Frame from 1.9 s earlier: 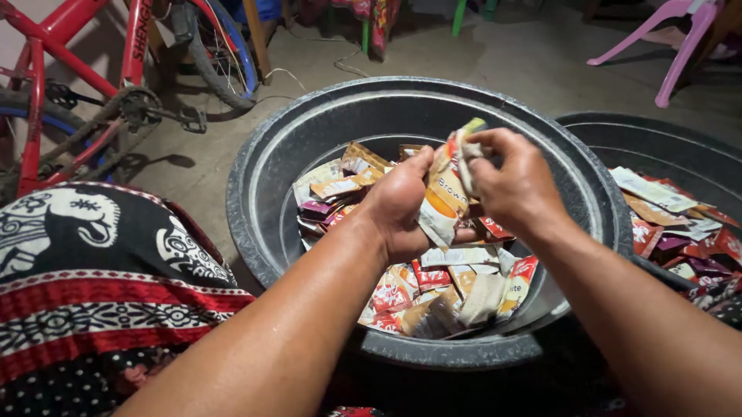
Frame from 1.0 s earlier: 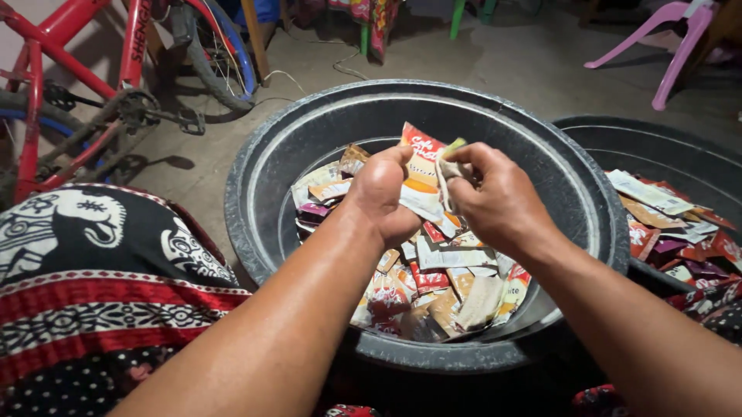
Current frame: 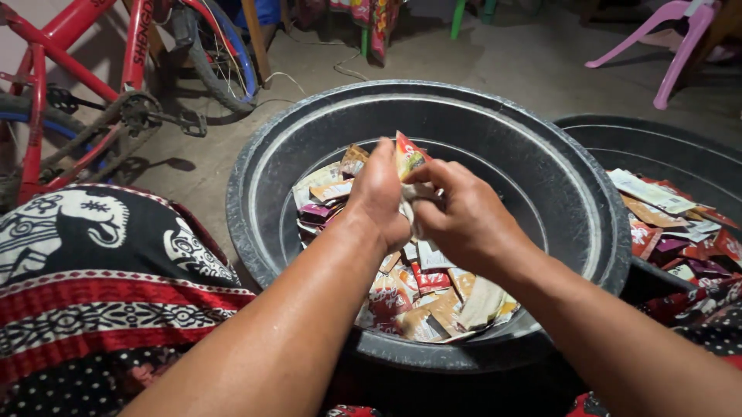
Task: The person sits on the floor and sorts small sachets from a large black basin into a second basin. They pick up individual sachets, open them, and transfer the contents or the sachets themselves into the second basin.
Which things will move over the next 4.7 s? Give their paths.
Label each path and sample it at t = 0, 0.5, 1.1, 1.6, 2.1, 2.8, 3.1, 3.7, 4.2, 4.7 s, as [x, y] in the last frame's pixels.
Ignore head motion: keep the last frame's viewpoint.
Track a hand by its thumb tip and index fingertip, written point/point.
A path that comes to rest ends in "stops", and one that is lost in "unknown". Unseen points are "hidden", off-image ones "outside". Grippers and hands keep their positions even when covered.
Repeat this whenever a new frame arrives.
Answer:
brown and orange coffee sachet: [408, 160] [421, 164] [428, 155] [427, 183] [436, 192] [449, 206] [437, 214] [424, 189] [426, 190] [446, 216]
small off-white rag: [413, 192] [442, 172] [458, 153] [445, 155] [431, 169] [469, 147] [448, 157] [449, 165] [453, 158] [456, 148]
left hand: [389, 142]/[431, 156] [425, 165]/[425, 157] [414, 132]/[458, 127] [401, 136]/[472, 150] [402, 127]/[463, 160] [454, 150]/[481, 132] [424, 149]/[467, 154] [420, 134]/[450, 131] [422, 138]/[457, 149] [449, 147]/[478, 156]
right hand: [421, 199]/[414, 178] [445, 174]/[436, 162] [456, 167]/[454, 153] [444, 164]/[437, 145] [438, 178]/[431, 165] [474, 151]/[464, 135] [451, 164]/[446, 145] [451, 176]/[444, 159] [448, 171]/[443, 152] [461, 151]/[450, 136]

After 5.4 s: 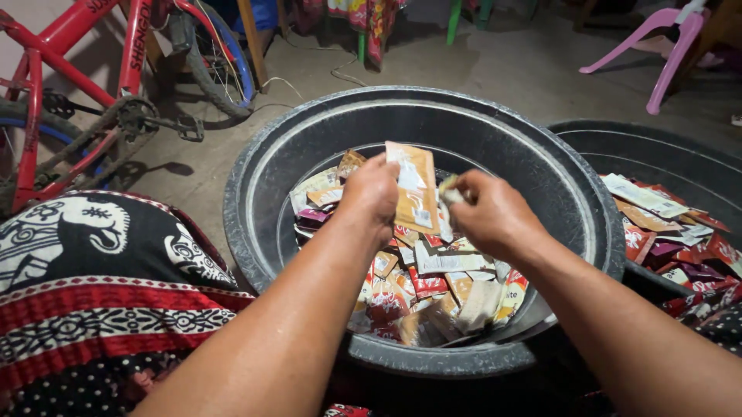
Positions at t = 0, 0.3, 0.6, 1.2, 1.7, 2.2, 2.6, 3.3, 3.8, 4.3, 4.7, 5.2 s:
brown and orange coffee sachet: [414, 188] [434, 194] [469, 204] [656, 166] [631, 209] stops
small off-white rag: [450, 195] [436, 270] [436, 270] [436, 270] [436, 270] [444, 268] [445, 267] [470, 188] [460, 157] [447, 148] [413, 160] [452, 170]
left hand: [399, 162]/[411, 153] [416, 169]/[419, 165] [440, 166]/[450, 172] [563, 157]/[577, 167] [415, 229]/[418, 235] [411, 237]/[409, 234] [418, 251]/[413, 252] [431, 171]/[442, 182] [414, 160]/[444, 162] [421, 162]/[441, 163] [413, 150]/[437, 152] [422, 166]/[445, 167]
right hand: [458, 208]/[455, 196] [462, 191]/[446, 206] [483, 203]/[466, 209] [623, 163]/[596, 168] [444, 251]/[440, 242] [436, 280]/[440, 274] [435, 275]/[448, 272] [471, 175]/[465, 168] [449, 174]/[454, 161] [451, 157]/[455, 152] [437, 171]/[442, 160] [460, 167]/[472, 163]

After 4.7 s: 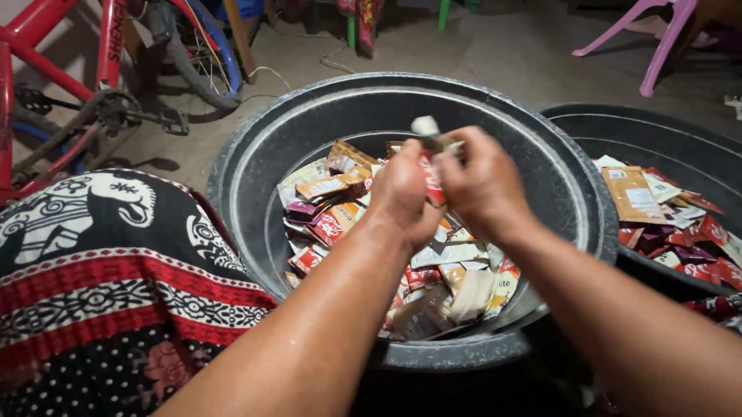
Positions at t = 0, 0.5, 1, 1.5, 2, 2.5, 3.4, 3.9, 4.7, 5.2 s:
small off-white rag: [435, 138] [472, 150] [476, 149] [476, 156] [445, 156] [480, 175] [423, 159] [455, 151] [432, 165] [417, 174]
white and red coffee sachet: [431, 178] [449, 182] [459, 191] [451, 187] [430, 180] [462, 181] [419, 206] [451, 224] [443, 193] [404, 161]
left hand: [417, 135]/[442, 137] [426, 152]/[449, 152] [431, 160]/[457, 160] [419, 154]/[450, 153] [401, 140]/[432, 135] [458, 132]/[473, 146] [400, 149]/[446, 157] [442, 148]/[484, 157] [423, 155]/[423, 151] [387, 148]/[428, 159]
right hand: [442, 157]/[446, 145] [465, 152]/[476, 148] [474, 150]/[479, 144] [472, 164]/[477, 158] [448, 175]/[453, 160] [472, 158]/[460, 164] [425, 177]/[425, 160] [455, 156]/[456, 149] [451, 185]/[434, 185] [415, 192]/[408, 173]

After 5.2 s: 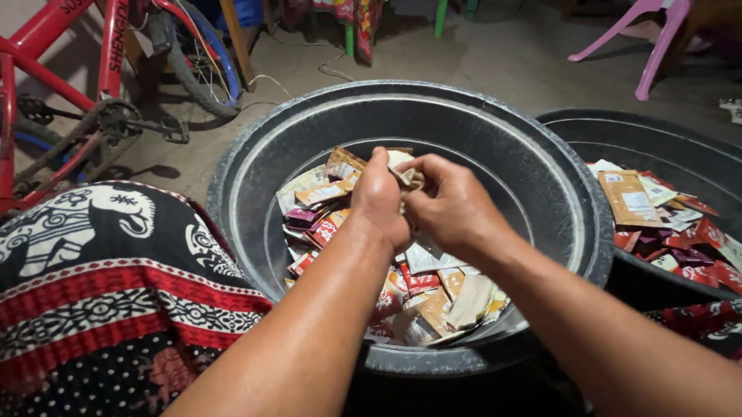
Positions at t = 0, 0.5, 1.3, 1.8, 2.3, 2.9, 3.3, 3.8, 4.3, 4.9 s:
small off-white rag: [410, 178] [448, 139] [437, 163] [441, 166] [440, 160] [428, 174] [416, 177] [419, 182] [466, 131] [473, 150]
white and red coffee sachet: [399, 166] [443, 217] [420, 191] [414, 186] [409, 154] [390, 138] [385, 139] [390, 136] [447, 172] [446, 183]
left hand: [382, 153]/[422, 163] [444, 161]/[467, 160] [417, 148]/[441, 152] [394, 151]/[420, 148] [417, 159]/[446, 159] [395, 145]/[429, 149] [388, 139]/[426, 143] [400, 138]/[430, 150] [451, 178]/[461, 192] [443, 169]/[458, 160]
right hand: [409, 196]/[402, 178] [456, 145]/[452, 129] [446, 178]/[443, 163] [438, 185]/[435, 172] [445, 171]/[449, 158] [432, 184]/[431, 168] [422, 193]/[418, 172] [422, 187]/[421, 171] [476, 132]/[472, 120] [468, 158]/[468, 148]

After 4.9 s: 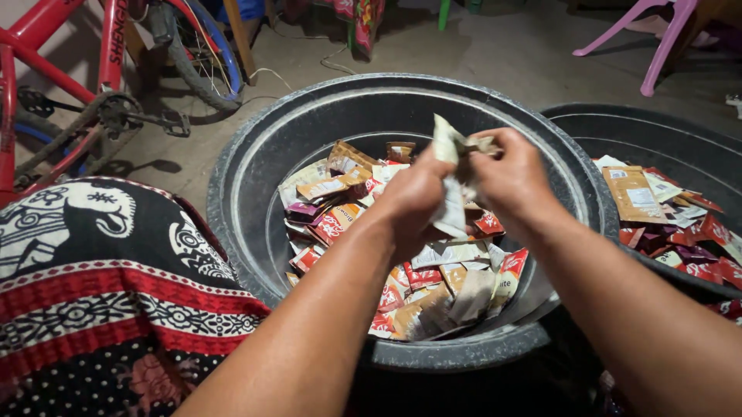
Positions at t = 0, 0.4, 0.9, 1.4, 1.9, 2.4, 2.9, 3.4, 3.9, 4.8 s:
small off-white rag: [478, 146] [435, 158] [455, 135] [408, 176] [460, 261] [460, 261] [460, 261] [460, 261] [434, 265] [432, 161]
white and red coffee sachet: [449, 180] [424, 173] [453, 208] [390, 159] [423, 203] [490, 185] [634, 134] [616, 190] stops
left hand: [446, 165]/[462, 156] [413, 143]/[445, 159] [437, 150]/[487, 175] [337, 139]/[401, 140] [405, 194]/[401, 178] [468, 159]/[483, 150] [533, 136]/[539, 146] [413, 206]/[415, 208] [408, 221]/[405, 224] [399, 149]/[422, 160]
right hand: [472, 154]/[472, 144] [426, 170]/[423, 157] [463, 143]/[457, 131] [409, 194]/[396, 188] [447, 207]/[443, 212] [503, 179]/[496, 182] [621, 148]/[601, 150] [442, 222]/[434, 218] [429, 282]/[427, 276] [432, 177]/[427, 169]

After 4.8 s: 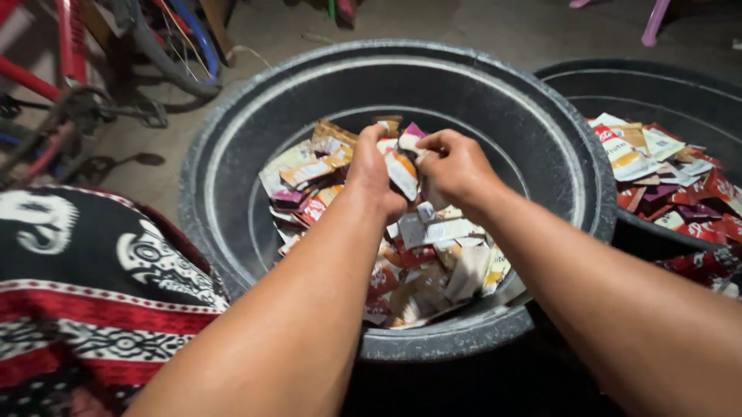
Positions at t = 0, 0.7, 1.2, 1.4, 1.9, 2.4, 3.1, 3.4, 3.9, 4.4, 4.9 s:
small off-white rag: [412, 145] [343, 125] [268, 154] [342, 148] [370, 147] [429, 131] [422, 213] [389, 185] [338, 140] [333, 162] [359, 164]
purple and white coffee sachet: [405, 164] [390, 122] [388, 120] [415, 143] [423, 152] [442, 172] [432, 146] [412, 113] [395, 113] [390, 122] [398, 124]
left hand: [386, 128]/[411, 139] [362, 121]/[409, 133] [368, 108]/[390, 114] [389, 121]/[411, 112] [401, 131]/[419, 117] [431, 127]/[462, 115] [405, 150]/[404, 130] [408, 112]/[434, 123] [402, 123]/[419, 128] [391, 118]/[423, 130] [380, 107]/[422, 129]
right hand: [423, 156]/[418, 147] [391, 158]/[381, 145] [389, 177]/[381, 165] [423, 146]/[418, 134] [432, 137]/[427, 126] [460, 129]/[458, 115] [429, 144]/[432, 154] [427, 137]/[411, 137] [417, 159]/[409, 137] [412, 169]/[407, 140] [414, 170]/[407, 151]

